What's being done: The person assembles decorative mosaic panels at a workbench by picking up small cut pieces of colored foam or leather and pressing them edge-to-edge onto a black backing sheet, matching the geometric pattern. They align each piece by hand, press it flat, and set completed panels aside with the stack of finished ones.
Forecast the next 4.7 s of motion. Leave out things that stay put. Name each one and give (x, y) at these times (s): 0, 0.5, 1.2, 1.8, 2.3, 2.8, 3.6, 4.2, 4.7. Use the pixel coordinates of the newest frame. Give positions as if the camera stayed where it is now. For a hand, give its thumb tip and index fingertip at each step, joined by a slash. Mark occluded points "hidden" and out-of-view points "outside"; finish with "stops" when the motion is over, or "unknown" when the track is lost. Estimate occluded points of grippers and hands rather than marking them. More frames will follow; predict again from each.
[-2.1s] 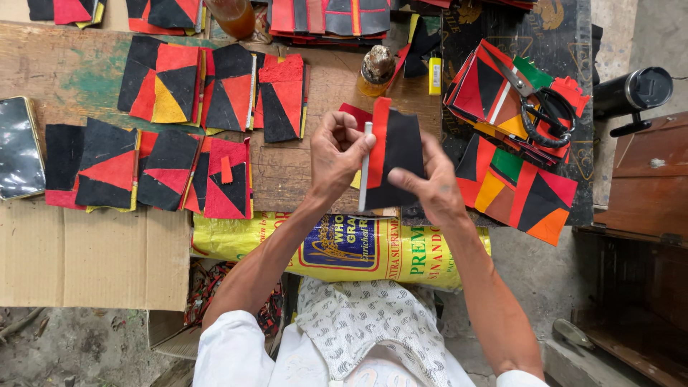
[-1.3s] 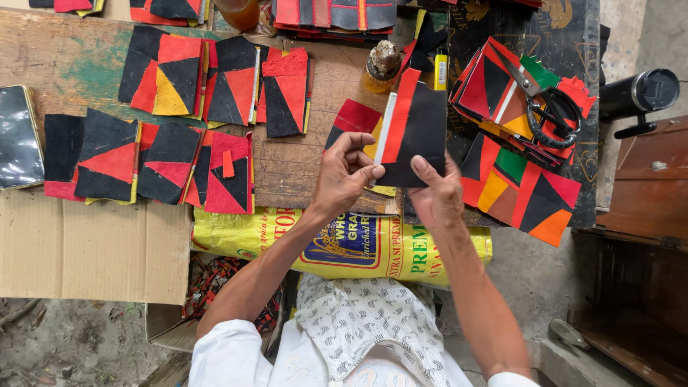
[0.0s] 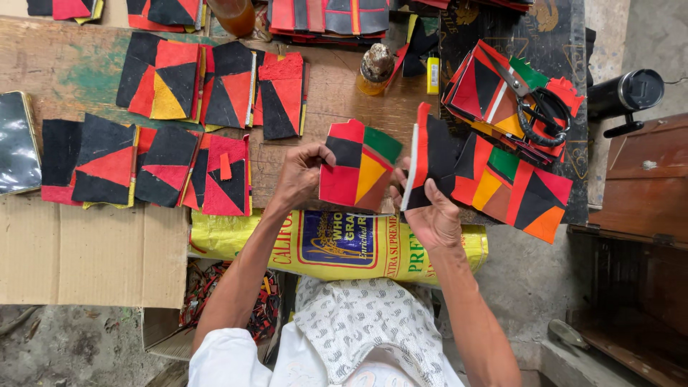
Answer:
black leather panel with orange and white stripes: (432, 159) (428, 144) (454, 120) (447, 117) (445, 116) (443, 117) (443, 119) stops
red, black, green, yellow and brown mosaic panel: (359, 166) (369, 155) (349, 124) (350, 120) (353, 121) stops
left hand: (335, 163)/(337, 160) (326, 176)/(318, 135) (360, 162)/(357, 135) (371, 162)/(364, 129) (376, 162)/(369, 129) (376, 162)/(369, 129) (381, 164)/(370, 132) stops
right hand: (432, 182)/(417, 162) (423, 170)/(421, 160) (446, 156)/(465, 133) (425, 156)/(436, 133) (422, 157)/(435, 135) (422, 156)/(435, 135) (401, 164)/(420, 150) (402, 165)/(413, 163) (401, 164)/(413, 159)

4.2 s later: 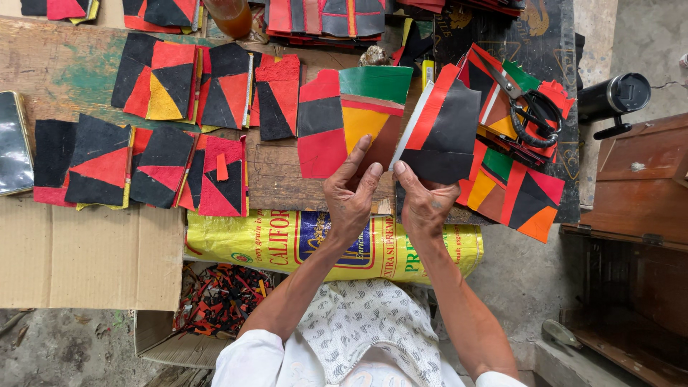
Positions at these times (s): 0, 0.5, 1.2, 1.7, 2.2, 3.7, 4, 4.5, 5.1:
black leather panel with orange and white stripes: (440, 128) (437, 124) (434, 130) (428, 131) (459, 119) (436, 132) (433, 134) (432, 142) (426, 155)
red, black, green, yellow and brown mosaic panel: (351, 123) (354, 124) (356, 126) (352, 127) (370, 137) (352, 170) (351, 171) (350, 178) (347, 170)
left hand: (379, 166)/(367, 134) (377, 166)/(368, 135) (384, 166)/(373, 140) (379, 166)/(370, 143) (366, 231)/(388, 171) (385, 161)/(390, 130) (384, 162)/(387, 132) (392, 159)/(390, 124) (383, 168)/(399, 127)
right hand: (399, 165)/(409, 163) (397, 165)/(409, 160) (403, 160)/(418, 147) (400, 163)/(409, 153) (411, 170)/(426, 151) (408, 171)/(420, 153) (406, 171)/(417, 154) (400, 174)/(408, 162) (413, 170)/(413, 148)

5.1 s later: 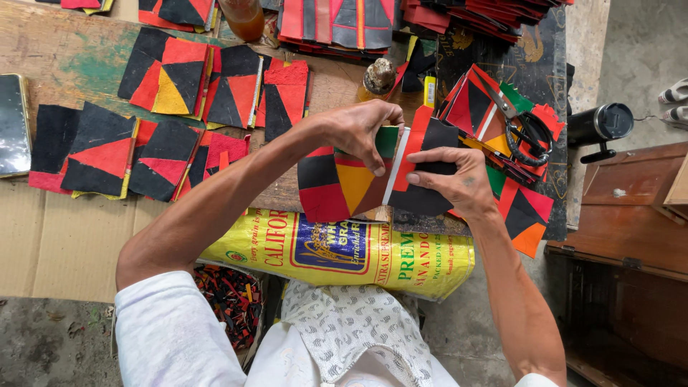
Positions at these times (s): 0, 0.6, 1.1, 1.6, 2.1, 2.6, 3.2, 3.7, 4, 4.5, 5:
black leather panel with orange and white stripes: (424, 167) (420, 172) (417, 174) (414, 176) (415, 176) (409, 177) (407, 183) (407, 183) (404, 185) stops
red, black, green, yellow and brown mosaic panel: (346, 176) (342, 182) (340, 182) (338, 180) (338, 183) (335, 182) stops
right hand: (410, 180)/(411, 159) (407, 182)/(410, 161) (403, 184)/(405, 164) (403, 186)/(405, 166) (401, 187)/(403, 166) (405, 184)/(401, 167) (400, 179)/(400, 163) (398, 177)/(399, 161) (398, 177)/(401, 161) (392, 166)/(402, 123) (393, 163)/(406, 127)

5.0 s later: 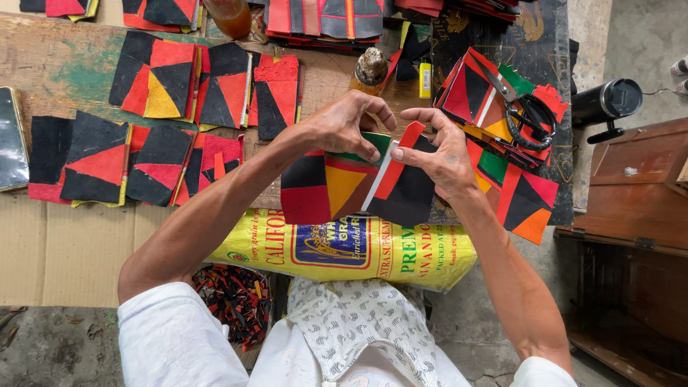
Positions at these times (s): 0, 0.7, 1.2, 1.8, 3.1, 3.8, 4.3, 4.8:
black leather panel with orange and white stripes: (403, 181) (408, 179) (407, 177) (407, 177) (404, 181) (393, 180) (384, 154) (385, 154)
left hand: (378, 161)/(395, 128) (385, 157)/(400, 128) (387, 153)/(400, 130) (384, 153)/(396, 131) (383, 154)/(396, 134) (366, 160)/(375, 130) (351, 134)/(351, 128) (353, 138)/(354, 128)
right hand: (391, 155)/(402, 117) (394, 153)/(406, 117) (395, 150)/(412, 115) (394, 150)/(412, 118) (392, 156)/(404, 123) (376, 148)/(391, 112) (364, 160)/(355, 136) (368, 170)/(359, 147)

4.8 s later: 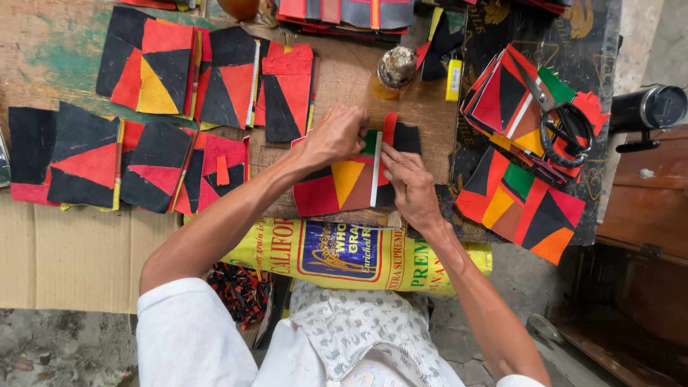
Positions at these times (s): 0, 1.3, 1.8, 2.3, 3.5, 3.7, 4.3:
black leather panel with orange and white stripes: (400, 156) (396, 160) (398, 157) (421, 156) (414, 186) stops
red, black, green, yellow and brown mosaic panel: (335, 172) (332, 162) (333, 157) (351, 150) (353, 168) stops
small orange-red leather strip: (222, 170) (222, 170) (222, 170) (222, 170) (349, 141) (349, 141) hidden
left hand: (367, 137)/(368, 126) (360, 142)/(369, 136) (288, 172)/(285, 152) (315, 172)/(317, 157) (348, 130)/(341, 139) (350, 125)/(339, 138) (348, 133)/(339, 143)
right hand: (380, 172)/(373, 147) (399, 194)/(396, 174) (412, 196)/(424, 168) (438, 182)/(446, 156) (371, 168)/(369, 155) (357, 149)/(356, 139) (354, 155)/(353, 145)

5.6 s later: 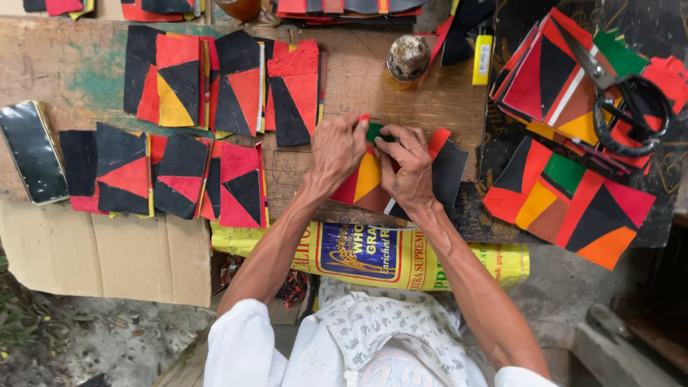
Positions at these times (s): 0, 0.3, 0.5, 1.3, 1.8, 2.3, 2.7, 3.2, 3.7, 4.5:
left hand: (370, 116)/(359, 127) (366, 130)/(355, 140) (364, 143)/(354, 154) (362, 151)/(355, 159) (365, 148)/(359, 158) (365, 145)/(359, 154) (367, 140)/(360, 150) (367, 140)/(360, 147) (360, 170)/(351, 181) (365, 158)/(358, 165)

